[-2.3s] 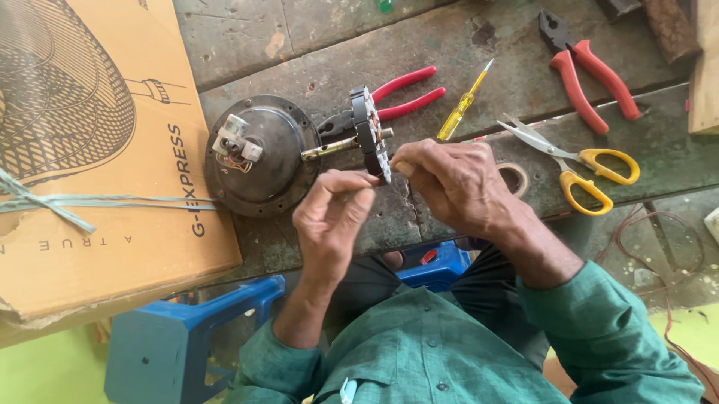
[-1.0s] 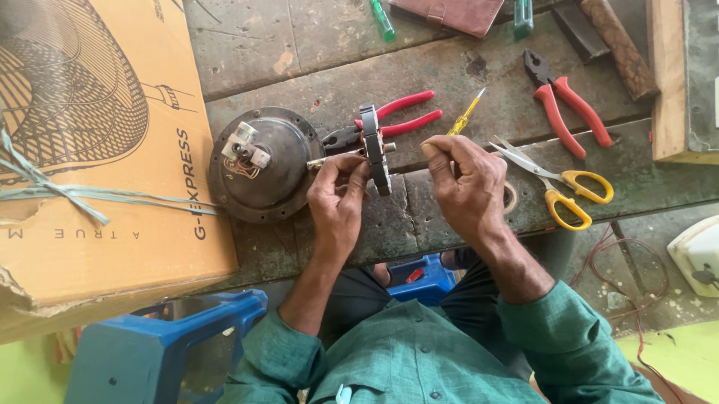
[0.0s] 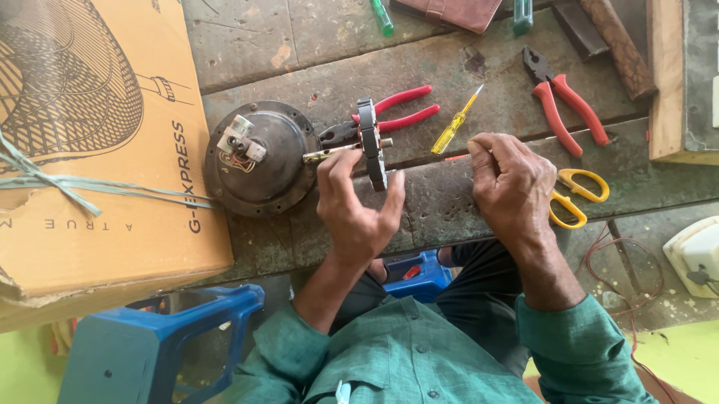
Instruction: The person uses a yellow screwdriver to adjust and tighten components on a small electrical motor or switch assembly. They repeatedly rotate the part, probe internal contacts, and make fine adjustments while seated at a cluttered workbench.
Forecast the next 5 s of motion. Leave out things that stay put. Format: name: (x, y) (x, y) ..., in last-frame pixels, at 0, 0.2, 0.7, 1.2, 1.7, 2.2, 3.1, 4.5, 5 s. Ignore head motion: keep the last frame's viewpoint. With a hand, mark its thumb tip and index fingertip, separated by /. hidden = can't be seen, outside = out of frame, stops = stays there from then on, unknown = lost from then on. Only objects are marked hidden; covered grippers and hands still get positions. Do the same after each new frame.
left hand: (391, 174)/(359, 154) (391, 159)/(359, 143) (389, 159)/(356, 141) (420, 184)/(404, 156) (427, 210)/(424, 189) (365, 180)/(373, 176) (355, 159)/(361, 153) (357, 158)/(361, 154) (359, 155)/(355, 147)
right hand: (473, 145)/(476, 143) (475, 145)/(479, 144) (481, 144)/(486, 144) (501, 189)/(507, 181) (441, 169)/(437, 167) (401, 162)/(399, 157) (397, 147)/(399, 142) (397, 143)/(400, 138) (418, 133)/(423, 132)

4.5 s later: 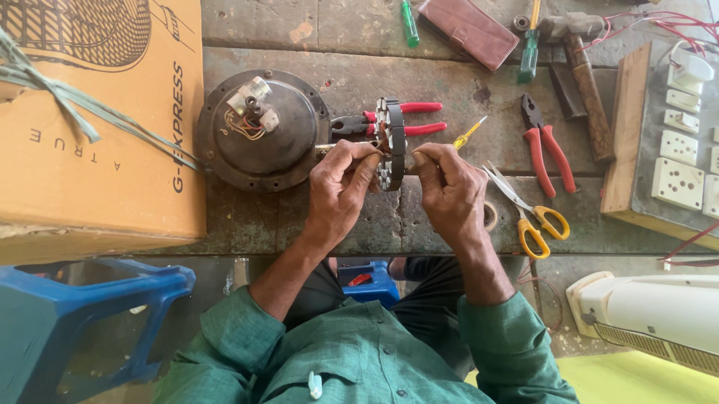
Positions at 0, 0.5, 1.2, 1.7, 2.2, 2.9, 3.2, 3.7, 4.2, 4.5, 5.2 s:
round motor stator with metal shaft: (391, 144) (388, 143) (387, 135) (379, 142) (377, 139) (379, 139) (386, 142) stops
yellow tester screwdriver: (465, 137) (465, 137) (465, 137) (465, 137) (465, 137) (465, 137) (465, 137) (464, 146) (501, 115) (468, 155) (449, 160)
left hand: (375, 159)/(379, 156) (379, 156)/(378, 148) (390, 165)/(372, 140) (400, 164)/(376, 139) (397, 167)/(375, 145) (398, 160)/(376, 142) (400, 162)/(383, 149) (398, 163)/(382, 150) (399, 162)/(378, 151) (397, 165)/(377, 150) (397, 168)/(375, 148)
right hand: (418, 155)/(421, 151) (435, 151)/(438, 150) (469, 145)/(473, 147) (475, 147)/(478, 150) (493, 177)/(494, 174) (506, 212)/(504, 206) (505, 172)/(507, 164) (453, 137)/(465, 139) (504, 114)/(531, 86) (475, 160)/(497, 104) (433, 169)/(414, 148)

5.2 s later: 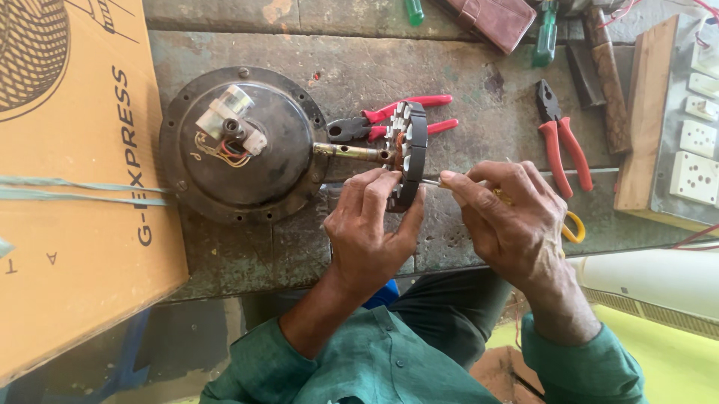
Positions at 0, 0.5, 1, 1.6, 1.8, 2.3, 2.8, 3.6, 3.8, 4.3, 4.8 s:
yellow tester screwdriver: (490, 192) (485, 187) (481, 186) (474, 186) (476, 187) (482, 199) (482, 220) (530, 263) (590, 282) (509, 238) (498, 227)
right hand: (462, 192)/(446, 174) (457, 189)/(442, 174) (461, 189)/(437, 174) (473, 202)/(435, 177) (468, 199)/(436, 177) (479, 202)/(451, 181) (483, 235)/(481, 201) (547, 238)/(521, 219) (573, 259)/(559, 227) (466, 215)/(490, 199) (457, 206)/(491, 198)

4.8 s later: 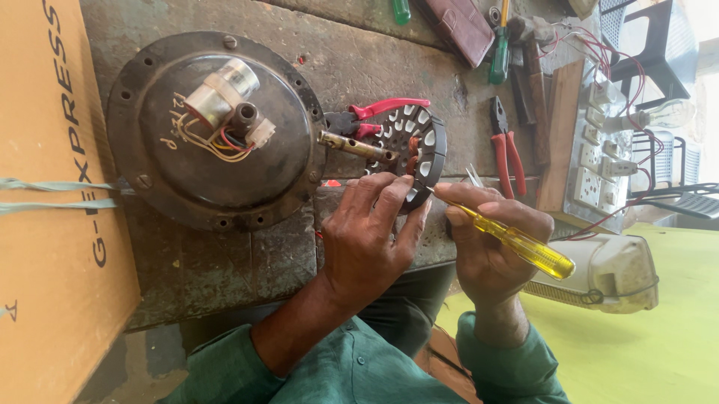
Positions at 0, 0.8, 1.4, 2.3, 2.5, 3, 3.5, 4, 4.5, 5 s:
yellow tester screwdriver: (506, 235) (493, 232) (510, 222) (488, 191) (480, 187) (473, 186) (477, 189) (467, 194) (478, 192) (481, 201)
right hand: (454, 211)/(494, 206) (438, 206)/(470, 198) (466, 210)/(501, 208) (468, 195)/(485, 176) (464, 194)/(479, 174) (457, 193)/(473, 175) (456, 193)/(473, 179) (449, 195)/(459, 182) (445, 195)/(459, 184) (439, 199)/(455, 189)

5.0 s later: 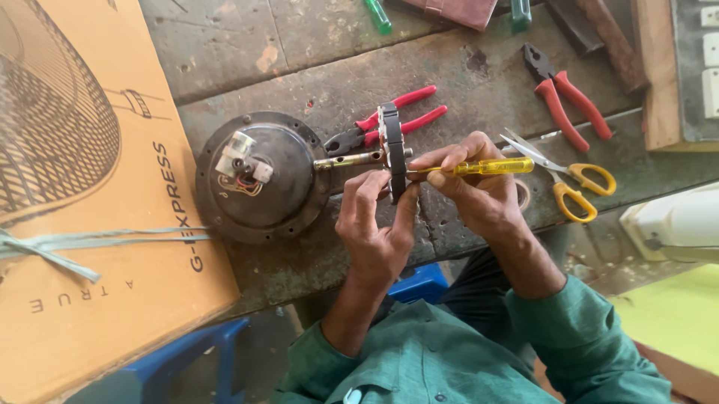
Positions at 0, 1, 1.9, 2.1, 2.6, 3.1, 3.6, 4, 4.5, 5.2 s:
yellow tester screwdriver: (471, 168) (467, 166) (504, 122) (493, 117) (482, 108) stops
left hand: (414, 188)/(387, 172) (421, 196)/(394, 182) (412, 206)/(371, 180) (407, 218)/(369, 184) (406, 238)/(387, 208) (414, 204)/(367, 125) (407, 217)/(359, 114) (390, 181)/(338, 74) (393, 105)/(368, 93) (419, 201)/(376, 89)
right hand: (437, 178)/(452, 164) (439, 180)/(448, 165) (506, 123)/(502, 119) (508, 121)/(505, 115) (412, 206)/(414, 191) (431, 204)/(420, 212) (428, 208)/(418, 214) (428, 217)/(420, 217) (427, 223)/(421, 217) (426, 234)/(424, 226)

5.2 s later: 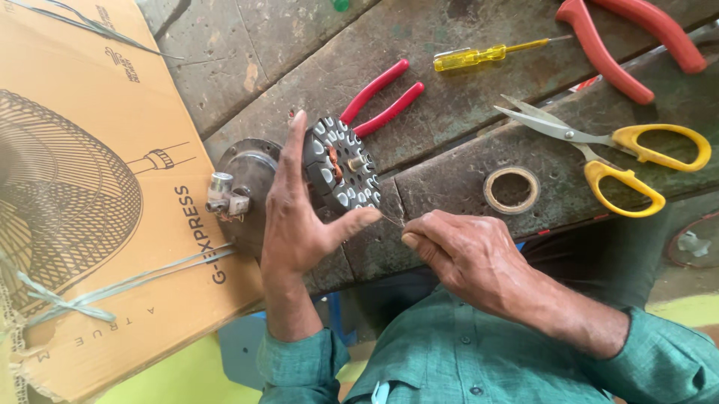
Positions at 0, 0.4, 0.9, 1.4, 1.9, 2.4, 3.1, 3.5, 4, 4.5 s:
round motor stator with metal shaft: (343, 166) (343, 171) (330, 195) (322, 209) (315, 211) (309, 215) (301, 209) (289, 190) (327, 166) (329, 162)
left hand: (379, 217)/(292, 115) (378, 214)/(299, 127) (353, 247)/(282, 159) (346, 268)/(272, 175) (336, 272)/(269, 173) (323, 279)/(261, 173) (305, 272)/(256, 167) (316, 243)/(240, 150) (365, 206)/(295, 114) (377, 205)/(298, 112)
right hand: (408, 245)/(411, 233) (407, 251)/(411, 239) (414, 249)/(411, 224) (373, 176)/(370, 163) (378, 164)/(376, 169) (373, 173)/(377, 167) (357, 194)/(349, 179) (360, 223)/(357, 217) (350, 239)/(333, 224) (359, 241)/(346, 222)

